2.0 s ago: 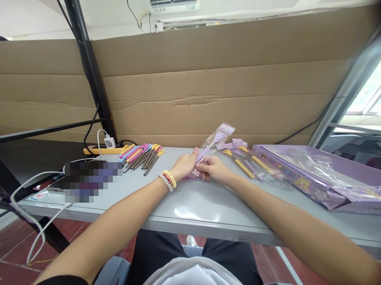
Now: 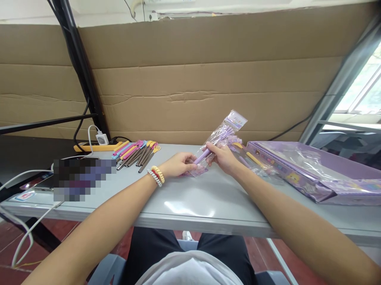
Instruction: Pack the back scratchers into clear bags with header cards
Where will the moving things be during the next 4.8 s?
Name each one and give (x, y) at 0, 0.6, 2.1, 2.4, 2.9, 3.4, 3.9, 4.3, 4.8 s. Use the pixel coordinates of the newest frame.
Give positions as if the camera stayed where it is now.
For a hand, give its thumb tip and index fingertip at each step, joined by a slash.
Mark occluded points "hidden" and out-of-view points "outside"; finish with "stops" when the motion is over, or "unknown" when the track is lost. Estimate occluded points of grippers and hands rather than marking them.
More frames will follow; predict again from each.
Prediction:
purple back scratcher in clear bag with header card: (217, 142) (215, 144) (180, 139) (187, 144) (194, 148) (182, 143) (187, 141) (229, 134) (246, 152)
left hand: (200, 168)/(199, 165) (198, 168)/(199, 165) (199, 159)/(194, 154) (197, 152)/(194, 154) (192, 145)/(188, 149) (189, 145)/(188, 150) (189, 143)/(189, 150) (191, 149)/(187, 154) (194, 159)/(189, 163)
right hand: (205, 143)/(204, 151) (207, 140)/(211, 145) (194, 165)/(199, 168) (207, 158)/(215, 161) (209, 158)/(217, 161) (195, 165)/(208, 167) (203, 159)/(209, 166) (239, 145)/(247, 151) (249, 163)/(252, 163)

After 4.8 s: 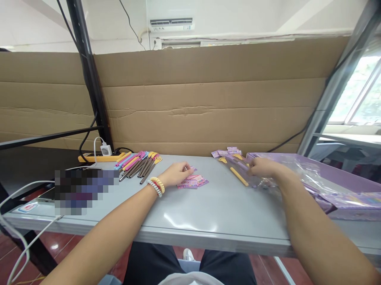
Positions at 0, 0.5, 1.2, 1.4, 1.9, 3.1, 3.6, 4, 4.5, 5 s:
purple back scratcher in clear bag with header card: (245, 164) (245, 168) hidden hidden hidden (237, 168) stops
left hand: (195, 171)/(190, 174) (192, 175)/(189, 176) (190, 177)/(187, 177) (189, 178)/(187, 178) (190, 178)/(187, 178) (173, 166)/(172, 163) (171, 168)/(169, 164) (151, 163)/(145, 164) stops
right hand: (250, 175)/(253, 174) (236, 170)/(248, 170) (229, 168)/(236, 167) (231, 168)/(236, 165) (228, 164)/(235, 164) (200, 175)/(205, 173) (192, 178)/(191, 169) (200, 169)/(201, 173) (199, 170)/(202, 176) (199, 170)/(202, 177)

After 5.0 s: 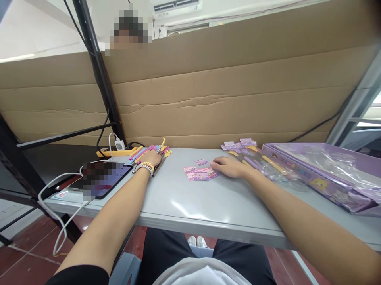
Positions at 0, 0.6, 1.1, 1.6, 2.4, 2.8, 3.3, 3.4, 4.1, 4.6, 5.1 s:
telescopic back scratcher with yellow claw: (160, 148) (192, 159) (191, 160) (191, 144) (204, 146) (180, 166) (194, 149) (193, 151) (197, 163) (201, 142) (200, 143)
left hand: (161, 153)/(156, 155) (188, 161)/(186, 162) (195, 165)/(198, 164) (158, 145)/(154, 147) (152, 147)/(149, 148) (195, 162)/(192, 161) (174, 150)/(171, 153) (172, 152)/(169, 154) (194, 164)/(189, 165) (140, 142)/(137, 143) (133, 143)/(132, 145)
right hand: (210, 162)/(214, 169) (208, 164)/(208, 153) (202, 165)/(204, 167) (239, 146)/(239, 149) (280, 131)/(279, 136) (197, 160)/(200, 160) (223, 148)/(224, 150) (224, 151)/(225, 153) (202, 166)/(208, 169) (275, 143)/(275, 146) (267, 144)/(276, 145)

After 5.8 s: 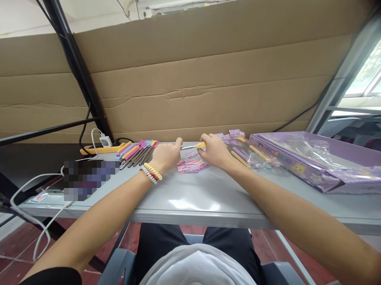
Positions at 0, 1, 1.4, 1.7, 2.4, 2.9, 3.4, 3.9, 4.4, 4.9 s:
telescopic back scratcher with yellow claw: (188, 147) (190, 151) (191, 151) (192, 153) (192, 150) (193, 156) stops
left hand: (177, 151)/(179, 145) (180, 152)/(177, 152) (179, 153)/(176, 153) (180, 154)/(172, 157) (152, 147)/(144, 144) (154, 148)/(148, 149) (154, 147)/(147, 148) (152, 146)/(145, 146) (126, 149)/(120, 149) (129, 152)/(124, 150)
right hand: (199, 149)/(199, 145) (199, 155)/(204, 158) (202, 153)/(205, 153) (204, 158)/(206, 158) (205, 153)/(208, 155) (205, 158)/(208, 160) (204, 160)/(208, 162) stops

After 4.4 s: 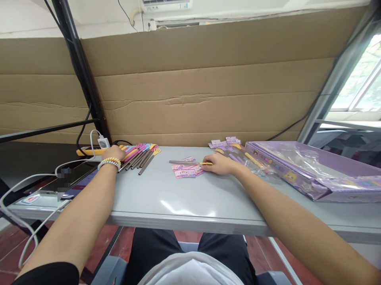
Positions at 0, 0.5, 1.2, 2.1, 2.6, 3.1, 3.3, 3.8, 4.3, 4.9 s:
telescopic back scratcher with yellow claw: (190, 163) (191, 162) (190, 163) (189, 162) (190, 155) (189, 156) stops
yellow handle grip: hidden hidden hidden (150, 145) (154, 152) (155, 156) (155, 157) stops
left hand: (124, 152)/(119, 151) (127, 155)/(123, 153) (133, 156)/(125, 154) (153, 146)/(154, 145) (163, 151)/(164, 152) (167, 156)/(160, 162) (166, 155)/(165, 159) (167, 159)/(168, 161) (168, 160)/(169, 161) (169, 162)/(165, 163)
right hand: (202, 167)/(205, 169) (202, 168)/(205, 169) (203, 170)/(205, 169) (199, 167)/(204, 169) (202, 157)/(206, 161) (202, 159)/(205, 162) (201, 159)/(205, 163) stops

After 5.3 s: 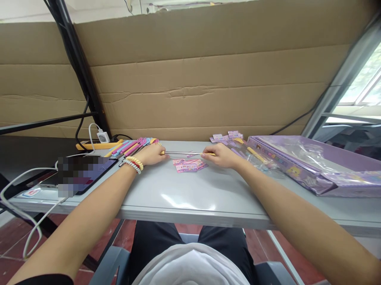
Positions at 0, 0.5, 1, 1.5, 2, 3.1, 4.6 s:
telescopic back scratcher with yellow claw: (190, 154) (188, 154) (185, 155) (185, 157) (182, 156) (176, 159) (180, 157)
left hand: (169, 156)/(161, 159) (167, 156)/(160, 159) (162, 155)/(158, 159) (164, 157)/(160, 160) (167, 154)/(164, 157) (162, 156)/(160, 158) (159, 154)/(159, 155)
right hand: (202, 155)/(206, 160) (201, 156)/(205, 162) (199, 157)/(201, 161) (197, 160)/(199, 163) (189, 161)/(190, 161) (183, 175)/(175, 165) (189, 162)/(182, 160)

